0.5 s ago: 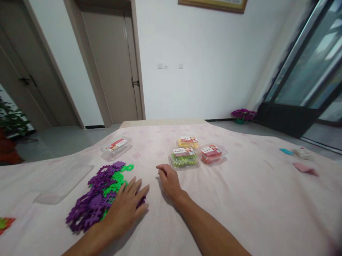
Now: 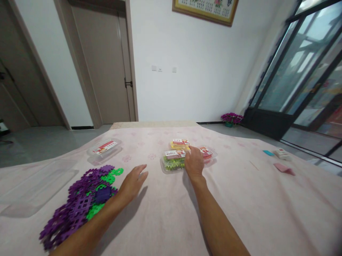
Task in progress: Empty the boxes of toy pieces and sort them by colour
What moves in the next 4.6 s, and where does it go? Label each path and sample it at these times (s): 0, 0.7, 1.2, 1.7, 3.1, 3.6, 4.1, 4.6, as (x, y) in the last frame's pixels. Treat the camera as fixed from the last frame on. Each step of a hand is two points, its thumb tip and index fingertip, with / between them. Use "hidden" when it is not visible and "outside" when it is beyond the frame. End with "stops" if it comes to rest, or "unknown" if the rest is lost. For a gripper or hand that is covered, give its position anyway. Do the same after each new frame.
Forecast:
clear plastic box with brown and white label: (175, 161) (165, 164) (132, 174) (111, 168) (162, 181) stops
lime green toy pieces: (174, 164) (166, 168) (132, 171) (116, 184) stops
left hand: (147, 172)/(147, 166) (161, 156)/(157, 154) (116, 164)/(115, 157) (78, 161)/(83, 152) (147, 172)/(144, 161) (147, 175)/(144, 166) unknown
right hand: (189, 152)/(189, 146) (179, 160)/(180, 154) (152, 163)/(151, 166) (136, 190)/(135, 190) (175, 160)/(171, 162) (173, 164)/(170, 165) (173, 163)/(170, 165) (176, 162)/(174, 165)

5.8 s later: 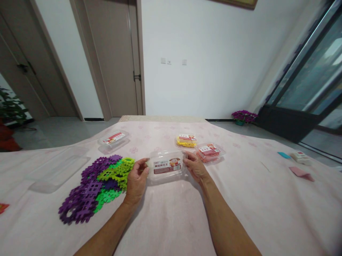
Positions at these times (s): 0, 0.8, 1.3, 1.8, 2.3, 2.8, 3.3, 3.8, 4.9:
clear plastic box with brown and white label: (166, 166) (171, 162) (174, 165) (170, 157) (165, 168) (151, 167) (150, 167) (148, 166) (154, 169)
left hand: (148, 167)/(147, 160) (150, 173)/(151, 176) (154, 179)/(156, 182) (163, 173)/(157, 172) unknown
right hand: (183, 160)/(181, 152) (184, 162)/(190, 161) (188, 160)/(189, 152) (176, 157)/(170, 151) (165, 165)/(166, 152) (162, 164)/(162, 148) (160, 165)/(159, 157) (161, 161)/(159, 161) (166, 156)/(163, 155)

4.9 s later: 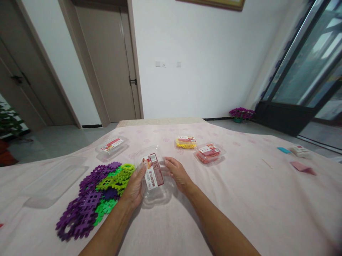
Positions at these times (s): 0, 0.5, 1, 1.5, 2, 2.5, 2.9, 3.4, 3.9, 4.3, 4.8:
clear plastic box with brown and white label: (153, 175) (166, 156) (157, 151) (151, 148) stops
clear plastic box with red and white label: (209, 153) (209, 153) (209, 153) (209, 153) (208, 154) (190, 161) (156, 174) (150, 176) (143, 171) (147, 186) (149, 183)
lime green toy pieces: (118, 179) (118, 179) (104, 185) (117, 190) (118, 190) (101, 187) stops
orange toy pieces: (209, 156) (209, 156) (209, 156) (209, 156) (208, 157) (190, 164) (156, 176) (151, 175) (146, 172) (148, 187) (150, 185)
left hand: (149, 165)/(151, 160) (153, 168)/(151, 162) (123, 180)/(125, 171) (132, 196)/(139, 181) (113, 191)/(127, 182) (158, 181)/(160, 174) (144, 166)/(144, 165) (137, 168)/(134, 162) (137, 166)/(139, 160) (145, 171)/(149, 169) (151, 180)/(151, 178)
right hand: (165, 160)/(162, 159) (173, 155)/(170, 154) unknown

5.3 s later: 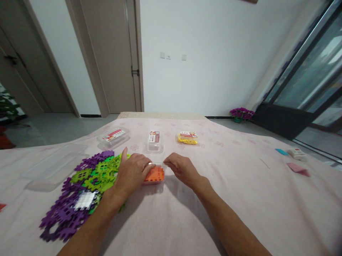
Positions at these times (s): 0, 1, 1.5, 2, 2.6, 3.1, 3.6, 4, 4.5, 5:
clear plastic box with red and white label: (153, 174) (153, 174) (154, 174) (154, 176) (153, 179) (147, 180) (154, 182) (156, 181) (149, 188) (145, 177)
orange toy pieces: (154, 174) (155, 174) (155, 175) (155, 177) (154, 180) (148, 182) (153, 184) (153, 182) (148, 190) (136, 180)
left hand: (154, 164)/(153, 168) (155, 163)/(153, 165) (156, 165)/(153, 167) (155, 165)/(152, 168) (151, 168)/(152, 168) (146, 167)/(141, 152) (147, 166)/(143, 156) (144, 169)/(142, 158) (144, 163)/(137, 159) (123, 166)/(118, 158)
right hand: (166, 162)/(164, 166) (167, 162)/(162, 163) (164, 166)/(162, 167) (161, 168)/(160, 167) (159, 172)/(159, 169) (160, 179)/(160, 177) (163, 175)/(161, 173) (172, 166)/(172, 172) (158, 174)/(157, 171) (173, 156)/(168, 158)

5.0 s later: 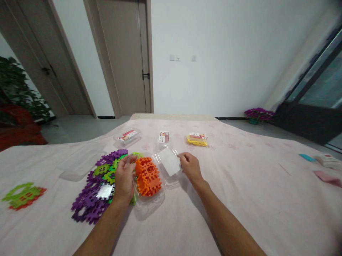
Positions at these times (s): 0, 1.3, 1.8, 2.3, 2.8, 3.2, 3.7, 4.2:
clear plastic box with red and white label: (156, 175) (154, 159) (152, 167) (153, 166) (148, 167) (155, 166) (147, 166) (158, 160)
orange toy pieces: (148, 177) (139, 194) stops
left hand: (136, 163)/(132, 157) (127, 144)/(120, 140) (127, 158)/(131, 151) (138, 159)/(135, 155) (130, 156)/(128, 154) (142, 153)/(139, 150) (126, 153)/(125, 156) (141, 151)/(146, 148)
right hand: (182, 157)/(178, 159) (183, 159)/(183, 157) (159, 177)/(156, 175) (153, 184)/(143, 179) (163, 163)/(160, 159) (170, 162)/(168, 154) (164, 162)/(161, 160) (175, 153)/(173, 151)

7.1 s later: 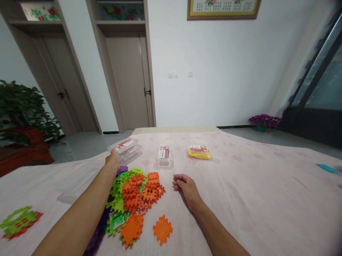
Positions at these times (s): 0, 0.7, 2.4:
orange toy pieces: (141, 198) (133, 193) (120, 189)
left hand: (118, 149)/(120, 149) (163, 196)/(167, 185) (144, 208)/(158, 196)
right hand: (176, 181)/(174, 177) (184, 179)/(183, 175) (209, 151)/(213, 153)

